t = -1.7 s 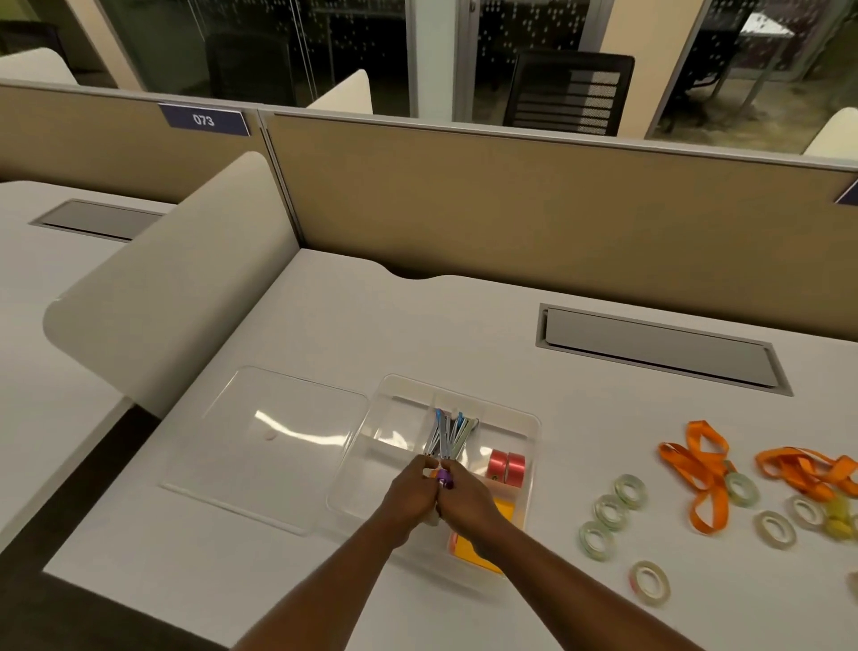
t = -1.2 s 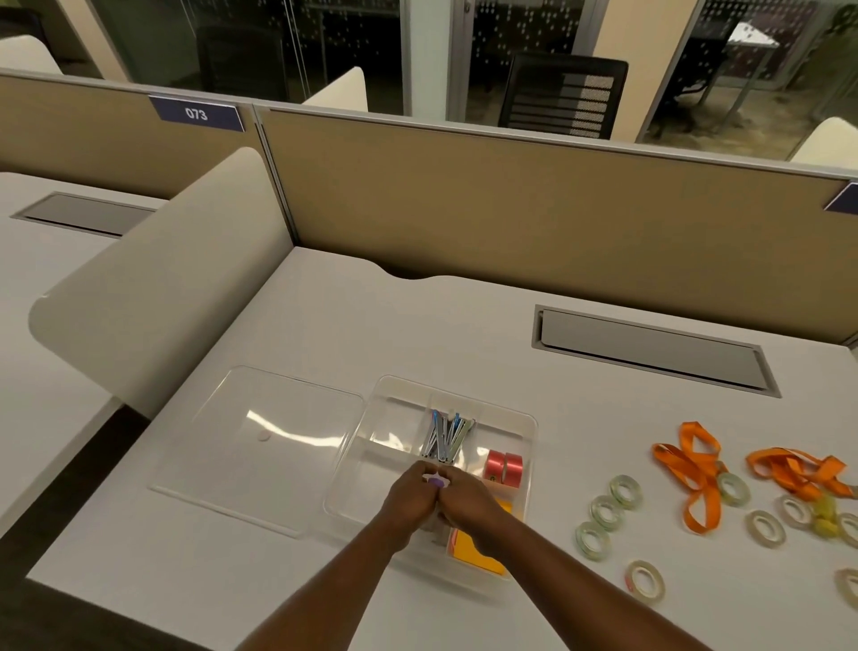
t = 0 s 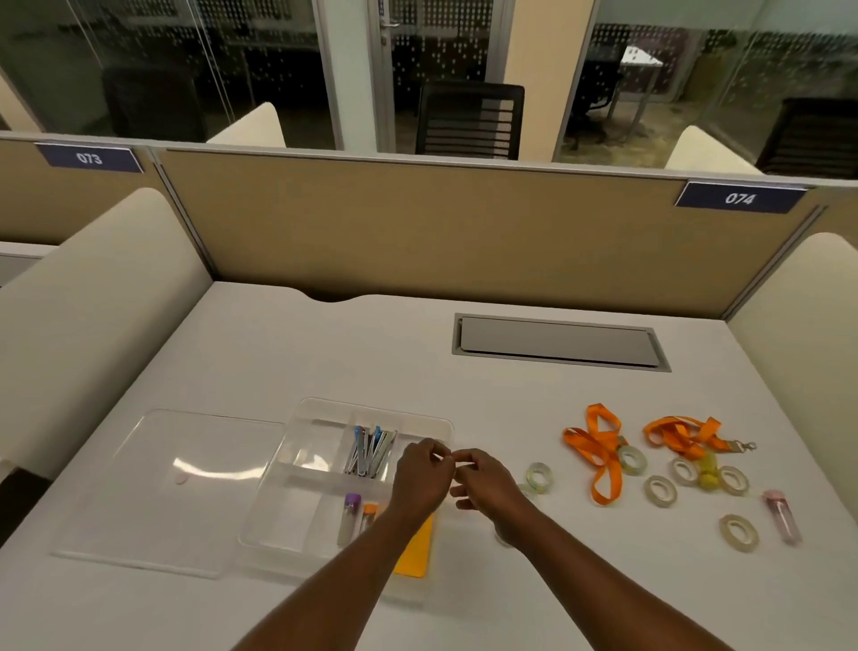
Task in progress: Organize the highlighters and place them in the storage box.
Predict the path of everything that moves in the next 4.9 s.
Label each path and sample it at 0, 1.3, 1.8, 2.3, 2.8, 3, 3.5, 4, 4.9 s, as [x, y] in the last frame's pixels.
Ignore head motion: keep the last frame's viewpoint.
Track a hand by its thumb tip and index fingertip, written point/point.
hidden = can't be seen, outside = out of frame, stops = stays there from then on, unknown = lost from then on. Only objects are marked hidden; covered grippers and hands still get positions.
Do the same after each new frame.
pink-capped highlighter: [782, 515] hidden [789, 473] [695, 491] [659, 489] [645, 494] [550, 498] [400, 488] hidden
yellow highlighter: [708, 471] [708, 471] [708, 471] [709, 470] [700, 462] [703, 469] [576, 469] [433, 468] [359, 526]
left hand: [449, 455]/[450, 453] [662, 485]/[656, 490] [699, 471]/[680, 480] [674, 461]/[665, 472] [647, 463]/[638, 474] [635, 463]/[627, 475] [548, 462]/[541, 474] [392, 461]/[399, 463] [350, 498]/[344, 481]
right hand: [465, 476]/[453, 463] [779, 513]/[792, 482] [740, 484]/[749, 467] [716, 476]/[719, 457] [715, 483]/[706, 461] [712, 481]/[717, 462] [594, 462]/[597, 458] [431, 466]/[434, 448] [354, 506]/[360, 478]

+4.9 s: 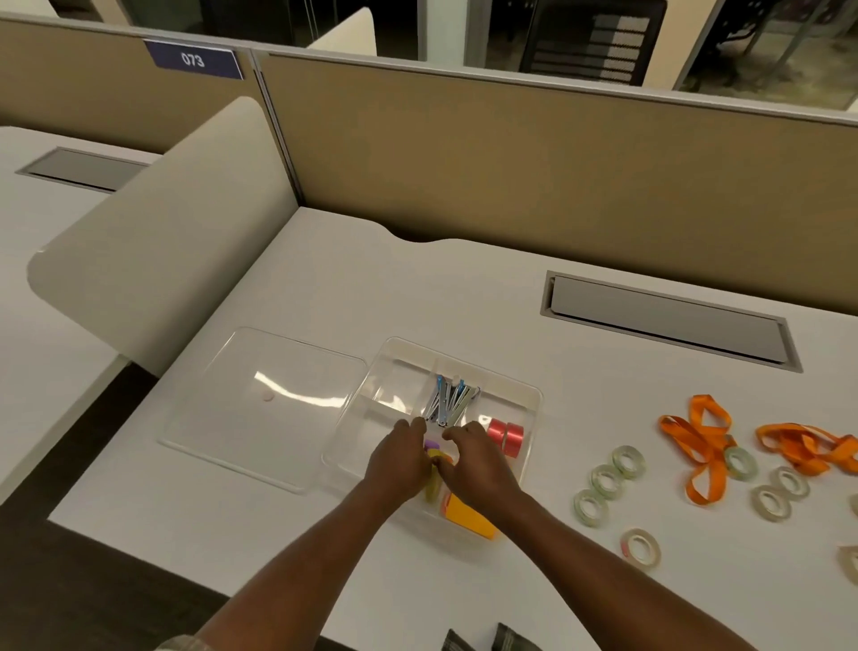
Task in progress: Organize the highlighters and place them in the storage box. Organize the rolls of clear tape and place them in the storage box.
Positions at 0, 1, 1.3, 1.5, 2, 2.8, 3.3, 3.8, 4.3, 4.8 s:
greenish clear tape roll: [590, 507] hidden hidden hidden [593, 528] [432, 420] [395, 392] [411, 386] [400, 399] [400, 399]
beige clear tape roll: [639, 549] [639, 549] [639, 549] [635, 552] [629, 529] [470, 427] [414, 378] [436, 375] [412, 377] [412, 377]
left hand: [430, 447]/[424, 429] [609, 542]/[606, 505] [607, 541]/[606, 506] [605, 544]/[604, 503] [605, 543]/[602, 506] [430, 412]/[446, 419] [402, 396]/[390, 369] [416, 390]/[406, 364] [536, 417]/[526, 395] [627, 520]/[612, 476]
right hand: [436, 456]/[441, 429] [649, 563]/[649, 512] [649, 576]/[637, 523] [648, 575]/[638, 525] [637, 538]/[635, 507] [473, 415]/[463, 416] [420, 373]/[417, 370] [435, 371]/[431, 370] [560, 410]/[552, 409] [652, 492]/[640, 463]

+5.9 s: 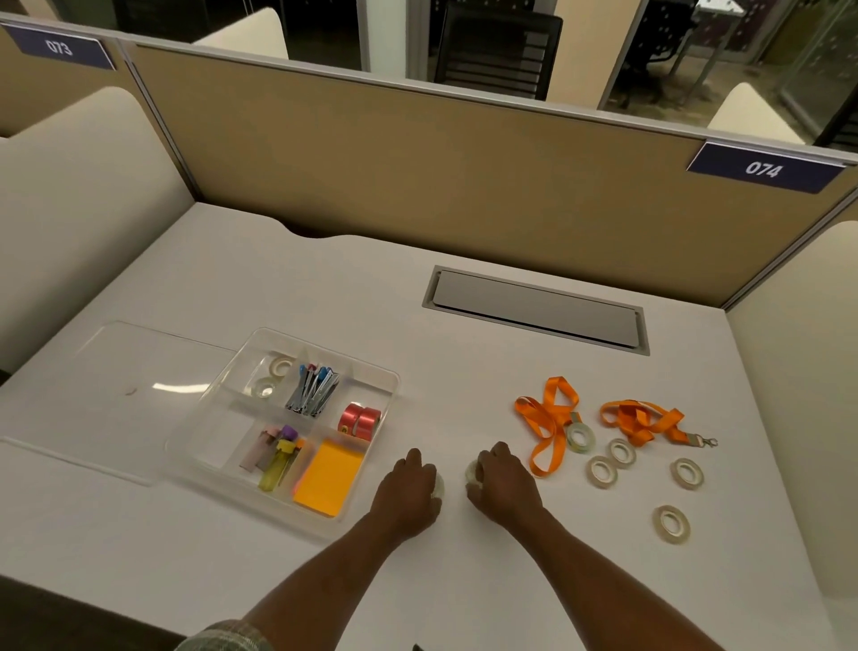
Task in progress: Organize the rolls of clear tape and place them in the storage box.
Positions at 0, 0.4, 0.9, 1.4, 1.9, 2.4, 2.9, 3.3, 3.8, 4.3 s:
greenish clear tape roll: [476, 474] [458, 426] [339, 382] [278, 367] [282, 359] stops
greenish clear tape roll: [437, 485] [408, 440] [282, 380] [255, 374] [252, 385] stops
beige clear tape roll: [602, 471] [602, 471] [602, 471] [602, 471] [602, 471] [602, 471] [602, 471] [603, 477] [606, 486] [519, 466]
beige clear tape roll: [670, 523] [670, 523] [670, 523] [670, 523] [670, 523] [670, 523] [670, 523] [670, 523] [670, 523] [579, 491]
left hand: [440, 492]/[428, 480] [402, 427]/[404, 436] [272, 363]/[286, 365] [252, 369]/[243, 356] [311, 371]/[307, 366] [458, 421]/[453, 413] [534, 458]/[526, 448] [553, 469]/[545, 462] [612, 460]/[604, 477] [599, 466]/[580, 482]
right hand: [469, 479]/[482, 473] [459, 411]/[452, 415] [328, 368]/[316, 368] [279, 353]/[272, 358] [326, 371]/[318, 376] [484, 440]/[469, 439] [590, 487]/[601, 462] [600, 488]/[612, 476] [603, 483]/[602, 481] [649, 529]/[659, 503]

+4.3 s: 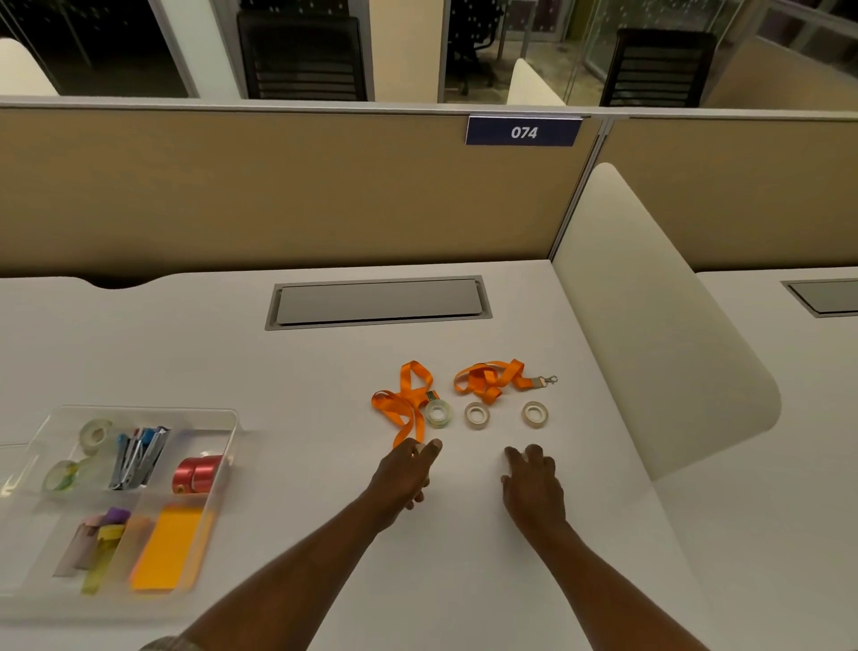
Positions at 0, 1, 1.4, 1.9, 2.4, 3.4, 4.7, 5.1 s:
greenish clear tape roll: [437, 412] [437, 412] [437, 412] [437, 412] [437, 412] [437, 412] [442, 434] [401, 424]
beige clear tape roll: [360, 465] [147, 491] [4, 518] [33, 470] [49, 454] hidden hidden hidden
beige clear tape roll: [477, 415] [477, 415] [477, 415] [477, 415] [477, 415] [477, 415] [468, 427] [445, 430]
beige clear tape roll: [435, 465] [203, 470] [59, 479] [56, 456] [64, 445] hidden hidden hidden
left hand: [436, 438]/[430, 458] [138, 469]/[151, 496] [25, 506]/[5, 505] [32, 485]/[27, 451] [48, 468]/[34, 438] [382, 442]/[380, 423] [448, 438]/[436, 435] [391, 411]/[406, 421]
right hand: [505, 477]/[511, 450] [201, 450]/[171, 466] [28, 491]/[53, 469] [56, 471]/[42, 436] [38, 467]/[50, 426] [401, 444]/[407, 419] [468, 422]/[473, 435] [449, 417]/[430, 421]

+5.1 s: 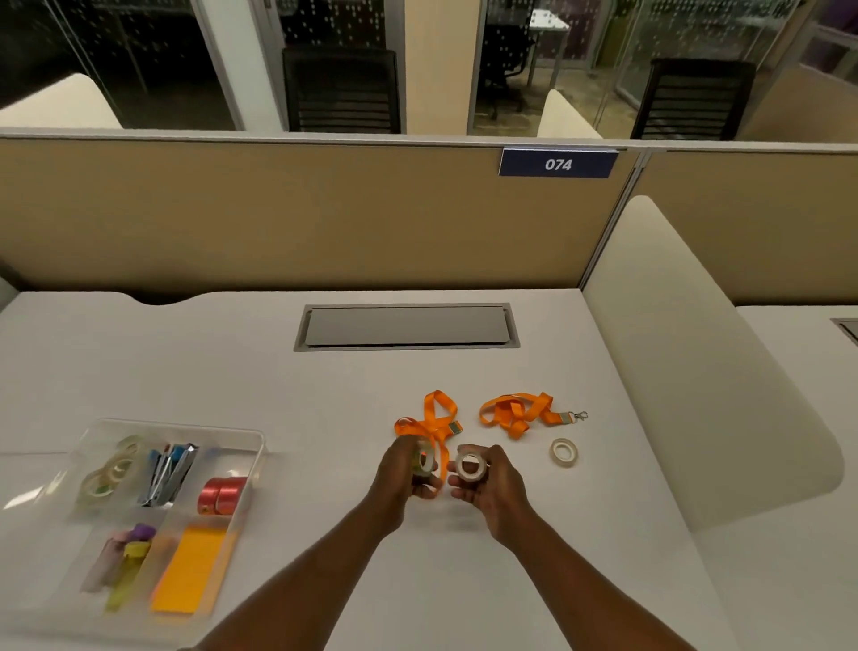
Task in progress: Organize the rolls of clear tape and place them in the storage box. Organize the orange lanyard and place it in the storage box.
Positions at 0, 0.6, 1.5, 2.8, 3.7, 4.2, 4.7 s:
greenish clear tape roll: [425, 458] [252, 518] [75, 466] hidden hidden hidden hidden
beige clear tape roll: [471, 466] [286, 473] [90, 447] hidden hidden hidden hidden
beige clear tape roll: [563, 452] [563, 452] [563, 452] [563, 452] [563, 452] [547, 455] [508, 468]
orange lanyard: [430, 424] [430, 424] [430, 424] [430, 424] [430, 423] [425, 437] [434, 449]
left hand: [415, 444]/[430, 455] [246, 490]/[255, 495] [80, 475]/[67, 449] [339, 445]/[338, 423] [436, 450]/[449, 420] [428, 450]/[437, 444] [426, 419]/[429, 422]
right hand: [474, 453]/[455, 455] [278, 459]/[264, 461] [86, 452]/[85, 454] [375, 459]/[368, 448] [552, 473]/[566, 434] [541, 461]/[548, 437] [507, 447]/[493, 451]

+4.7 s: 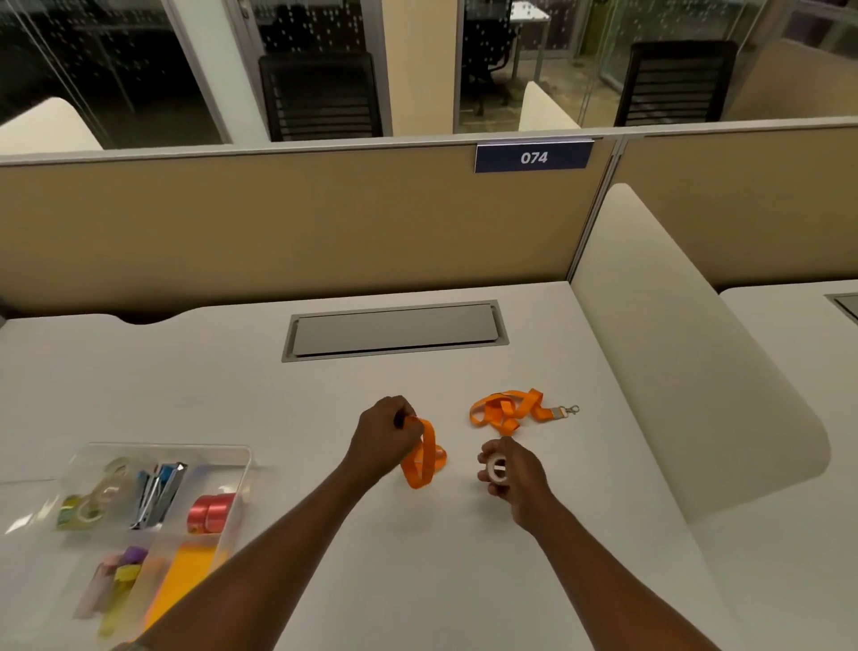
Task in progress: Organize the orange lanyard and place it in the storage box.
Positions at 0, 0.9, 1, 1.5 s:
beige clear tape roll: [497, 468] [364, 504] [342, 490] [206, 491]
orange lanyard: [421, 454] [326, 480] [312, 495] [194, 553]
left hand: [410, 424]/[413, 427] [297, 417]/[313, 429] [301, 423]/[319, 461] [202, 483]/[231, 500]
right hand: [495, 447]/[482, 451] [335, 516]/[338, 517] [315, 510]/[317, 507] [169, 521]/[172, 508]

